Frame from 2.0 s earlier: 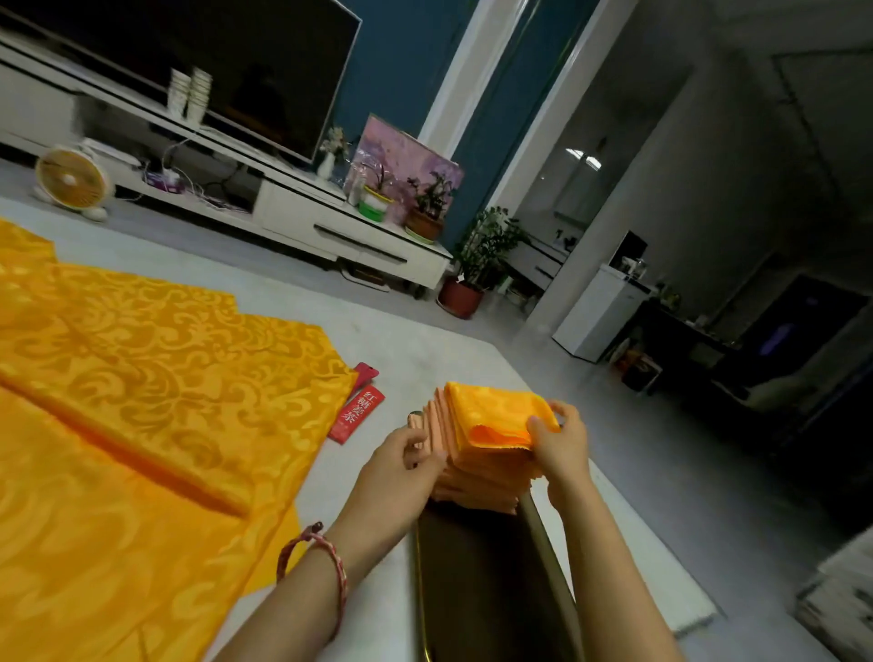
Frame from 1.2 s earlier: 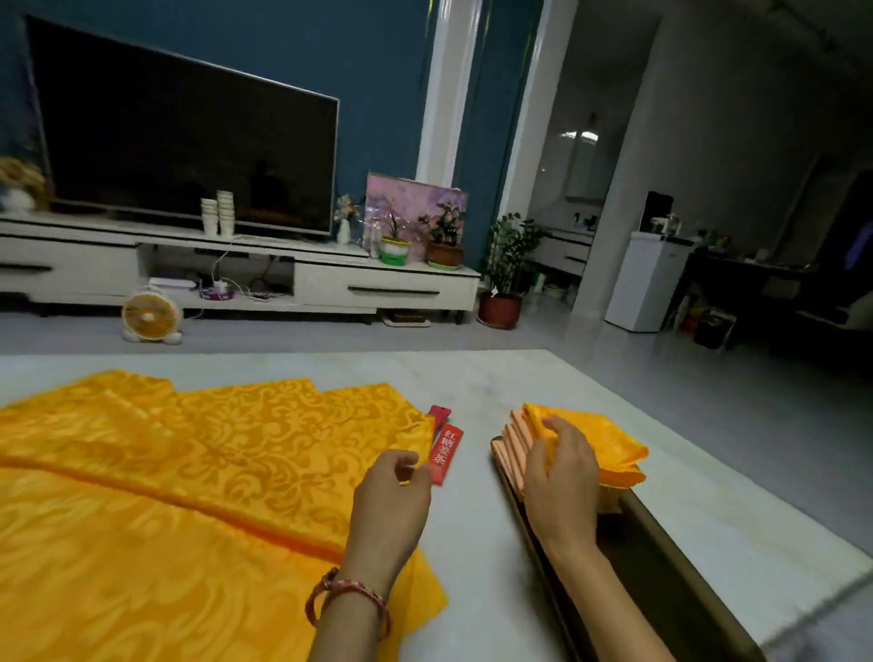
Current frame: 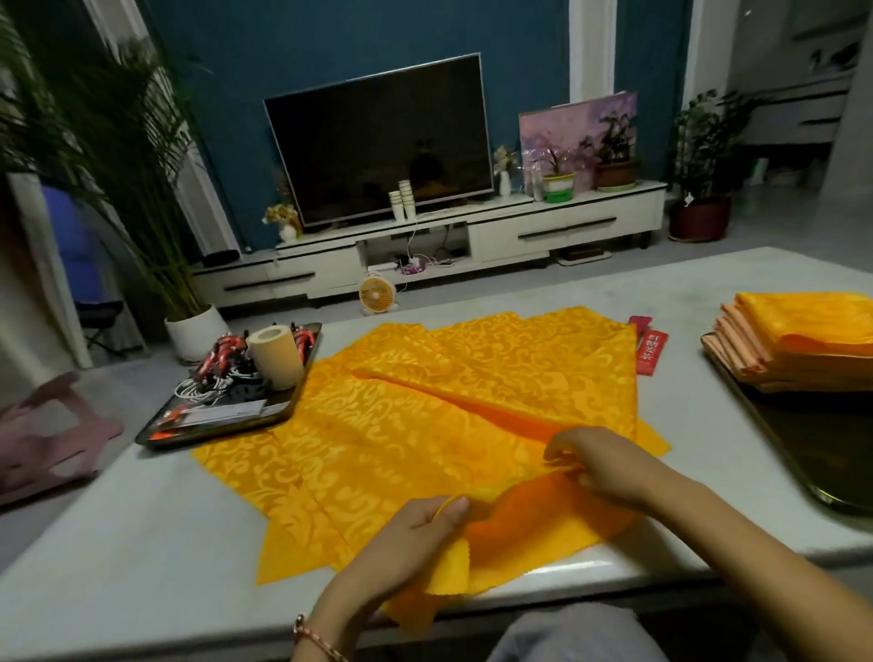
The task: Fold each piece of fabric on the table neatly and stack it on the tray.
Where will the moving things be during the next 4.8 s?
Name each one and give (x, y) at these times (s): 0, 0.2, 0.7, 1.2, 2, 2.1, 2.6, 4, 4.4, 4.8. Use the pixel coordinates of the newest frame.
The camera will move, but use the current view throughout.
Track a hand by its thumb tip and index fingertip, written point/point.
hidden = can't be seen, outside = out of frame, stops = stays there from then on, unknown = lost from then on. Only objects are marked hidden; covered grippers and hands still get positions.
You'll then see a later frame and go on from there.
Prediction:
yellow patterned cloth: (457, 437) (455, 438) (440, 457) (441, 469) (456, 492) (457, 494) (459, 523) (439, 491) (448, 501) (445, 498)
left hand: (474, 497)/(492, 523) (420, 498)/(449, 512) (403, 517)/(419, 549) (391, 519)/(410, 547) (431, 557)/(428, 599) (428, 566)/(421, 609) (374, 594)/(360, 620) (321, 630)/(342, 583) (289, 546)/(276, 538) (257, 540)/(224, 555)
right hand: (569, 461)/(536, 444) (579, 452)/(550, 431) (571, 426)/(551, 430) (507, 470)/(521, 446) (579, 504)/(598, 498) (580, 506)/(599, 498) (622, 513)/(619, 478) (630, 436)/(621, 421) (591, 424)/(600, 395) (450, 488)/(457, 437)

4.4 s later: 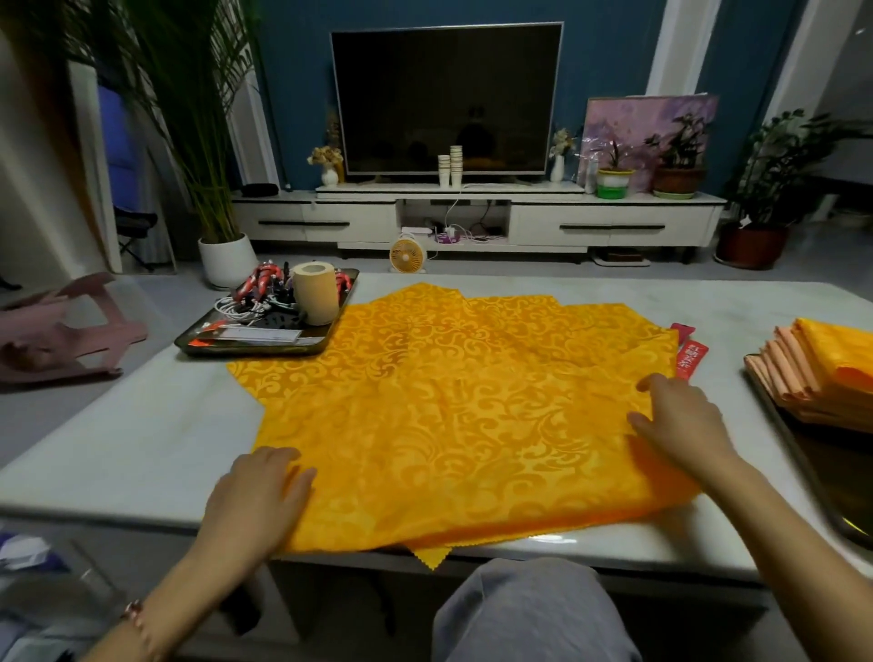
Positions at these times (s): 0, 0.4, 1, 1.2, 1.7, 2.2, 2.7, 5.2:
yellow patterned cloth: (471, 457) (465, 455) (459, 458) (460, 459) (461, 452) (465, 448) (459, 449) (526, 462)
left hand: (320, 464)/(306, 455) (286, 454)/(253, 461) (248, 446)/(239, 464) (248, 441)/(237, 461) (241, 430)/(231, 453) (224, 497)/(211, 546) (220, 508)/(206, 547) (567, 362)/(565, 392)
right hand: (626, 414)/(639, 389) (475, 446)/(487, 402) (468, 430)/(476, 391) (468, 431)/(476, 395) (465, 417)/(471, 385) (443, 417)/(446, 388) (427, 448)/(427, 411) (586, 383)/(568, 417)

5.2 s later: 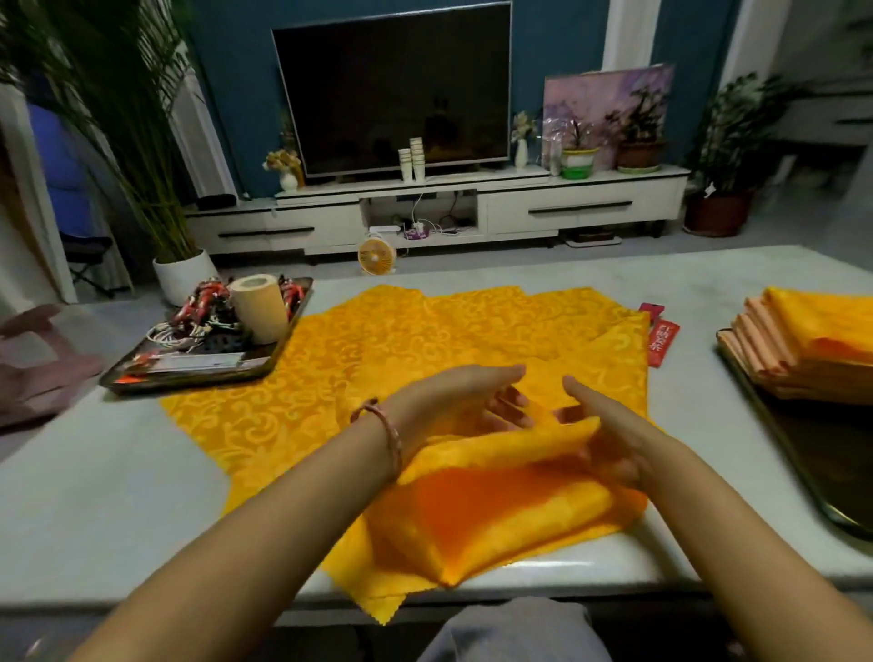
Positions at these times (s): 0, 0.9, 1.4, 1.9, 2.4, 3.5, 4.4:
yellow patterned cloth: (491, 478) (480, 449) (477, 460) (470, 473) (467, 477) (457, 481) (430, 478)
left hand: (525, 362)/(525, 397) (366, 551)/(371, 465) (353, 545)/(358, 482) (320, 619)/(368, 515) (360, 574)/(397, 506) (367, 611)/(382, 510) (349, 568)/(349, 519)
right hand: (552, 381)/(535, 421) (520, 402)/(523, 390) (523, 419)/(551, 427) (522, 455)/(543, 460) (535, 461)/(549, 432) (487, 489)/(487, 436) (503, 501)/(506, 504)

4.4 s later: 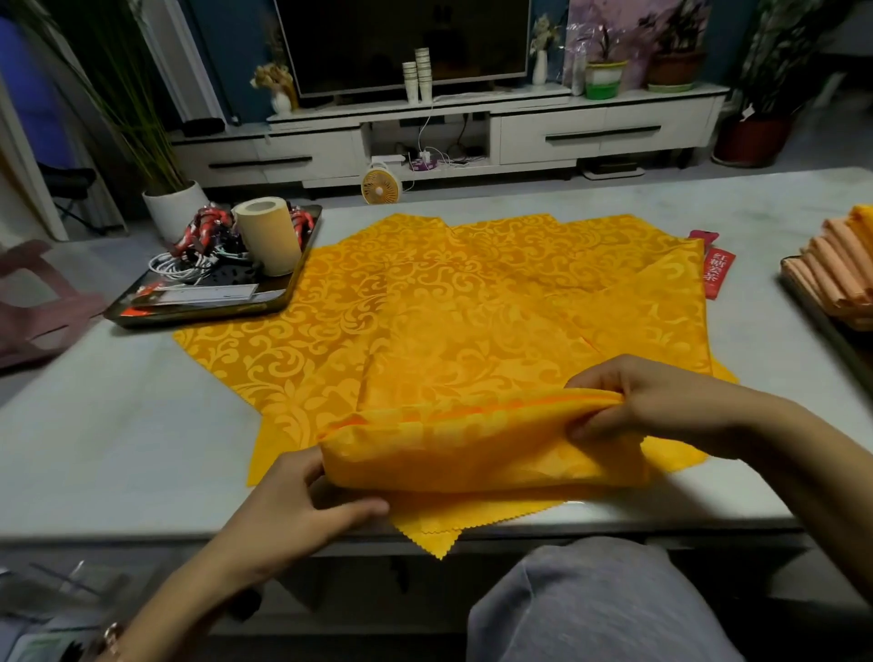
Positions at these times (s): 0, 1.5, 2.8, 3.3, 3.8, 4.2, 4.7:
yellow patterned cloth: (484, 416) (464, 394) (643, 352) (840, 237) outside outside outside
yellow patterned cloth: (648, 307) (648, 307) (648, 307) (648, 307) (648, 307) (648, 307) (541, 376)
left hand: (399, 509)/(399, 460) (401, 320)/(392, 302) (642, 256)/(623, 282) (871, 213)/(811, 177) (838, 240)/(853, 226) (734, 234)/(722, 229) (568, 470)/(528, 381)
right hand: (564, 441)/(572, 444) (430, 365)/(447, 296) (743, 255)/(694, 270) outside outside outside (635, 374)/(651, 352)

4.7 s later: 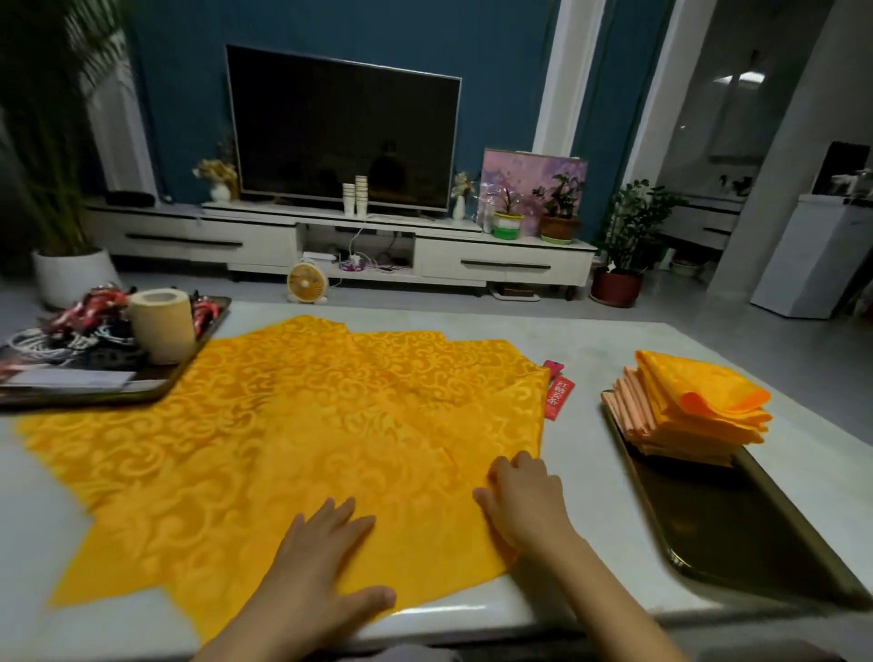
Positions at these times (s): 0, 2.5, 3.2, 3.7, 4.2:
yellow patterned cloth: (389, 485) (382, 517) (380, 490) (363, 494) (369, 498)
right hand: (477, 484)/(494, 464) (531, 412)/(540, 436) (449, 436)/(482, 421) (523, 443)/(556, 452) (552, 446)/(566, 463)

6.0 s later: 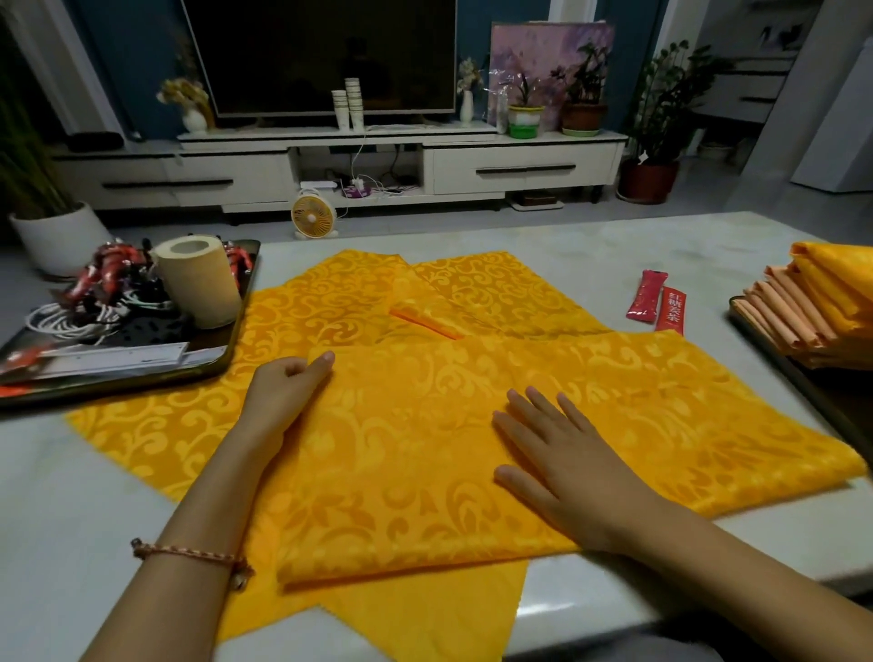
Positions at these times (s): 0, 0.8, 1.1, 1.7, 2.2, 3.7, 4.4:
yellow patterned cloth: (518, 444) (510, 437) (631, 433) (651, 442) (639, 439) (652, 480) (605, 467)
right hand: (490, 469)/(484, 401) (580, 466)/(582, 403) (715, 367)/(692, 371) (707, 413)/(712, 406) (758, 416)/(742, 369) (817, 526)/(802, 508) (702, 415)/(706, 406)

